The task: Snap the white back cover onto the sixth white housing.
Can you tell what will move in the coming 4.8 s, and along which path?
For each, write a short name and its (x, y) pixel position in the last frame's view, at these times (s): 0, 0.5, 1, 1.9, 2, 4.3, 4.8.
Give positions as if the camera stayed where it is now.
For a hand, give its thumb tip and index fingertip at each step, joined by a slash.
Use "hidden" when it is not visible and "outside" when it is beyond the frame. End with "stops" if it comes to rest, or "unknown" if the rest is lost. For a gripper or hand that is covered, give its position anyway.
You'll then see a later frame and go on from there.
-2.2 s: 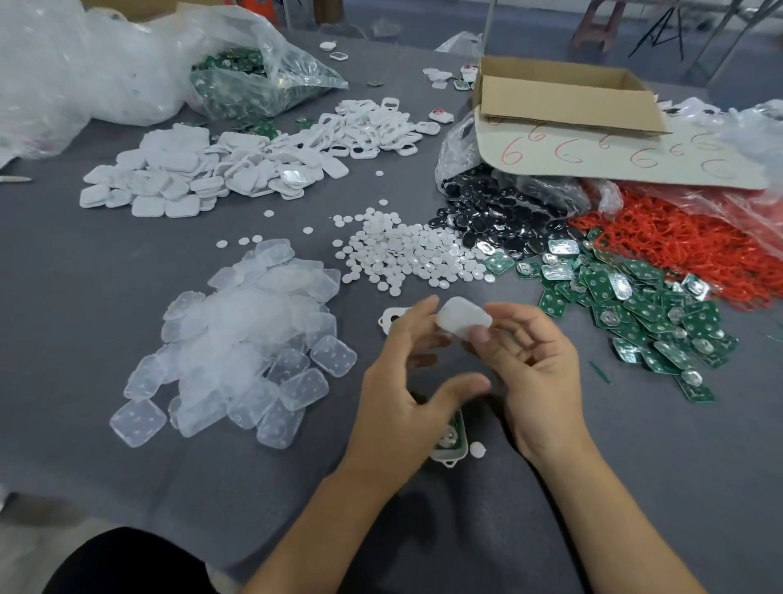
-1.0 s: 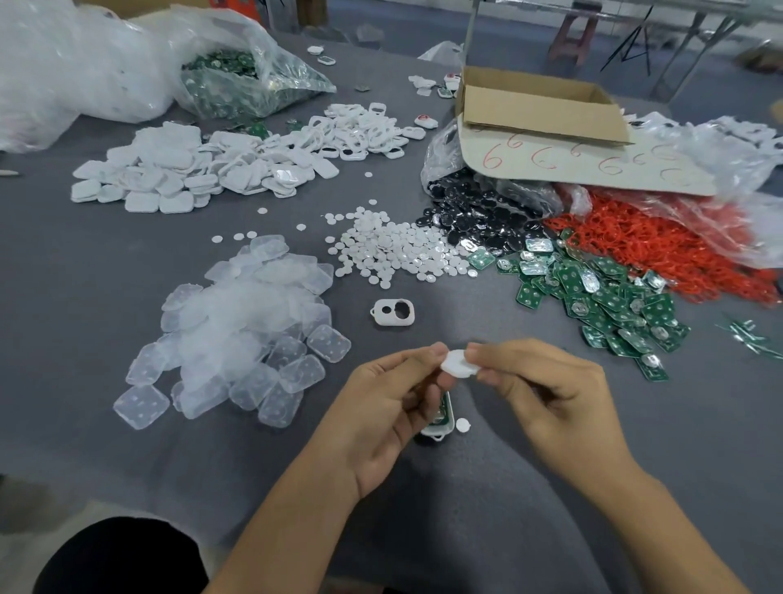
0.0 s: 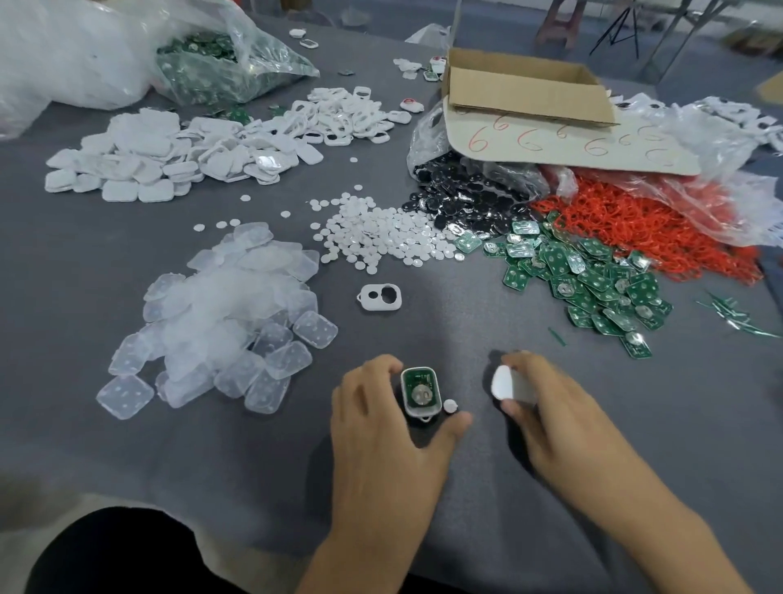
white back cover: (511, 385) (498, 389) (423, 390) (419, 383) (422, 384) hidden hidden
left hand: (473, 418)/(410, 370) (431, 418)/(405, 359) (426, 409)/(393, 347) (415, 396)/(406, 367) (415, 393)/(412, 371) unknown
right hand: (504, 404)/(495, 362) (503, 410)/(482, 371) (431, 404)/(410, 377) (421, 410)/(428, 382) (421, 416)/(427, 382) unknown

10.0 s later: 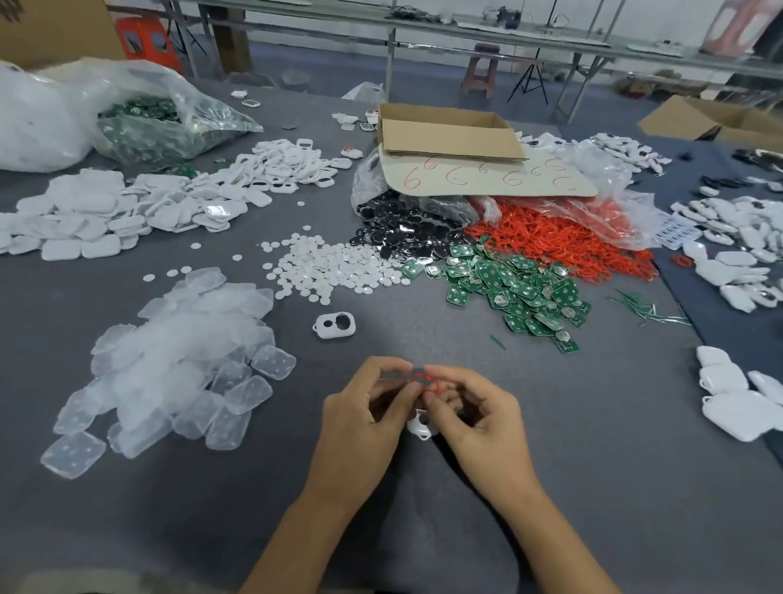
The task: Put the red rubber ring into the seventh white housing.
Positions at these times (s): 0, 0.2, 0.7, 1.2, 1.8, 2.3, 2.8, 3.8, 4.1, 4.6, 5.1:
red rubber ring: (429, 386) (425, 388) (426, 390) (438, 401) (430, 404) (426, 401) (421, 402) (430, 399) (443, 398) (432, 401) (433, 402)
left hand: (416, 386)/(415, 370) (414, 391)/(417, 376) (416, 396)/(421, 375) (446, 432)/(412, 347) (452, 445)/(420, 353) (451, 447)/(420, 360) (454, 447)/(422, 393) (434, 417)/(419, 400) (455, 440)/(423, 397) stops
right hand: (429, 401)/(423, 372) (425, 399)/(418, 380) (424, 406)/(424, 377) (444, 411)/(432, 387) (437, 413)/(419, 402) (425, 423)/(426, 401) (423, 420)/(423, 401) (422, 407)/(429, 399) (437, 407)/(434, 396) (431, 406)/(423, 402) (432, 410)/(419, 402)

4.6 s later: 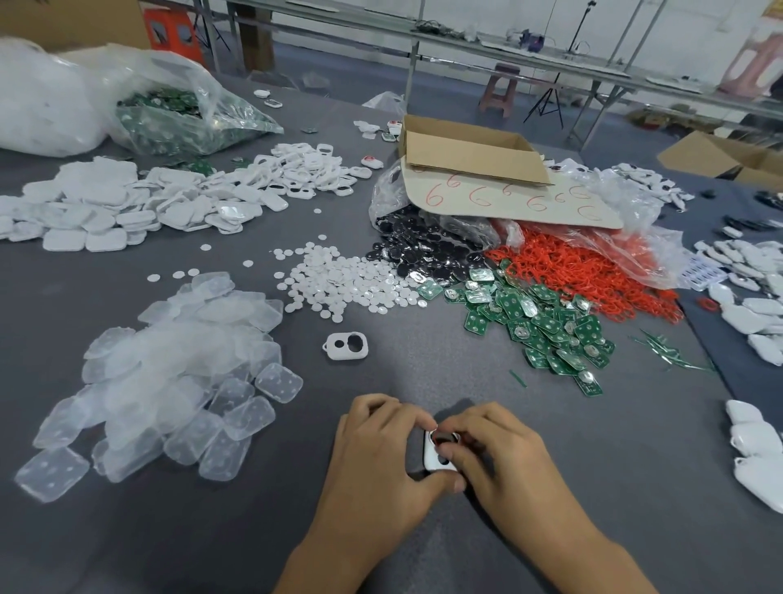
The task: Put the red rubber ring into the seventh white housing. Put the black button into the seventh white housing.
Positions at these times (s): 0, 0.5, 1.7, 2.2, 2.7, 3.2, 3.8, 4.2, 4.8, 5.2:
white housing with two holes: (442, 451) (443, 451) (442, 452) (446, 416) (440, 439) (440, 439) (440, 439) (440, 439) (439, 429) (439, 426)
red rubber ring: (445, 438) (446, 439) hidden hidden (437, 420) (437, 420) (437, 420) (436, 419) (436, 418) hidden
black button: hidden hidden hidden hidden hidden hidden (465, 347) (474, 370) (448, 410) (438, 415)
left hand: (471, 491)/(438, 436) (469, 488)/(437, 434) (470, 492)/(429, 429) (437, 450)/(437, 439) (414, 282)/(419, 274) (404, 254)/(414, 244) (463, 355)/(462, 314) (492, 397)/(476, 361) (469, 461)/(438, 380) (460, 446)/(448, 384)
right hand: (446, 446)/(438, 442) (447, 450)/(434, 442) (423, 454)/(431, 438) (438, 447)/(425, 422) (427, 292)/(412, 281) (415, 267)/(417, 262) (470, 353)/(471, 323) (493, 373)/(493, 355) (457, 419)/(446, 396) (445, 423)/(439, 420)

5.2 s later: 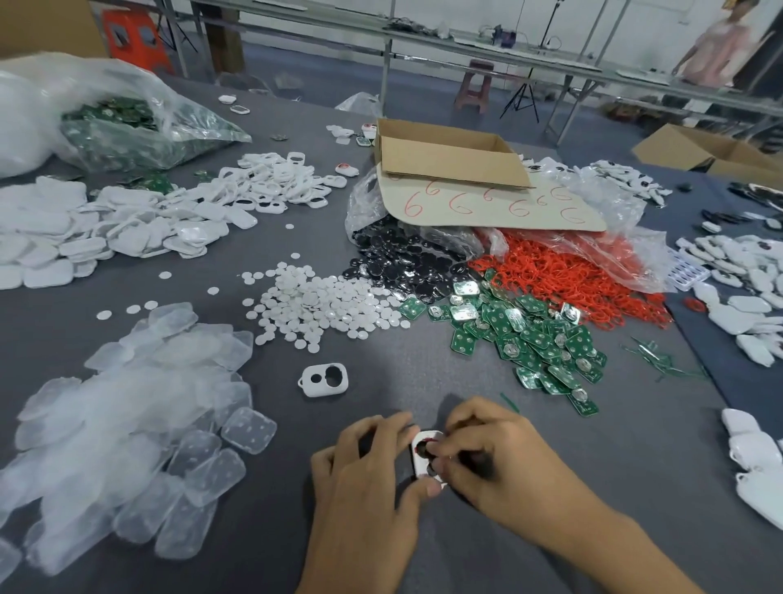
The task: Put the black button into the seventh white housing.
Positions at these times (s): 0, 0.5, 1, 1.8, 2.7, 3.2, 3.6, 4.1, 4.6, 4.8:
small white round button: hidden hidden hidden hidden hidden hidden hidden (419, 399) (448, 451) (437, 470)
left hand: (452, 490)/(436, 423) (444, 481)/(429, 420) (440, 491)/(429, 425) (445, 491)/(430, 425) (450, 486)/(436, 427) (348, 330)/(350, 311) (360, 333)/(362, 313) (414, 405)/(409, 392) (458, 502)/(435, 414) (452, 496)/(434, 410)
right hand: (435, 464)/(428, 462) (434, 461)/(433, 448) (448, 488)/(432, 466) (447, 493)/(430, 448) (451, 492)/(433, 448) (362, 332)/(354, 331) (389, 344)/(378, 339) (429, 402)/(427, 408) (468, 445)/(452, 453) (456, 471)/(444, 472)

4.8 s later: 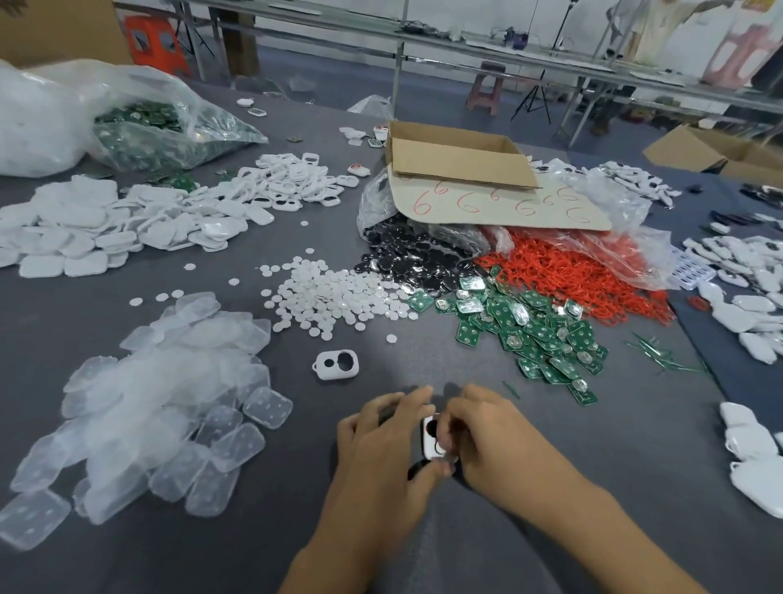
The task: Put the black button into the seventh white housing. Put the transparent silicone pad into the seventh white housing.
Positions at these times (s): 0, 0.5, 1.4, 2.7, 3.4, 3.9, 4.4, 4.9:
transparent silicone pad: hidden hidden hidden (331, 385) (451, 426) (439, 436) stops
left hand: (454, 471)/(439, 392) (451, 472)/(435, 401) (467, 483)/(432, 389) (329, 397)/(334, 389) (467, 480)/(418, 385) (460, 468)/(419, 382) (458, 468)/(422, 389) (463, 478)/(430, 399)
right hand: (458, 449)/(447, 448) (447, 439)/(450, 443) (450, 421)/(445, 422) (340, 390)/(344, 377) (455, 408)/(446, 403) (440, 417)/(431, 416) (443, 442)/(434, 430) (451, 440)/(439, 414)

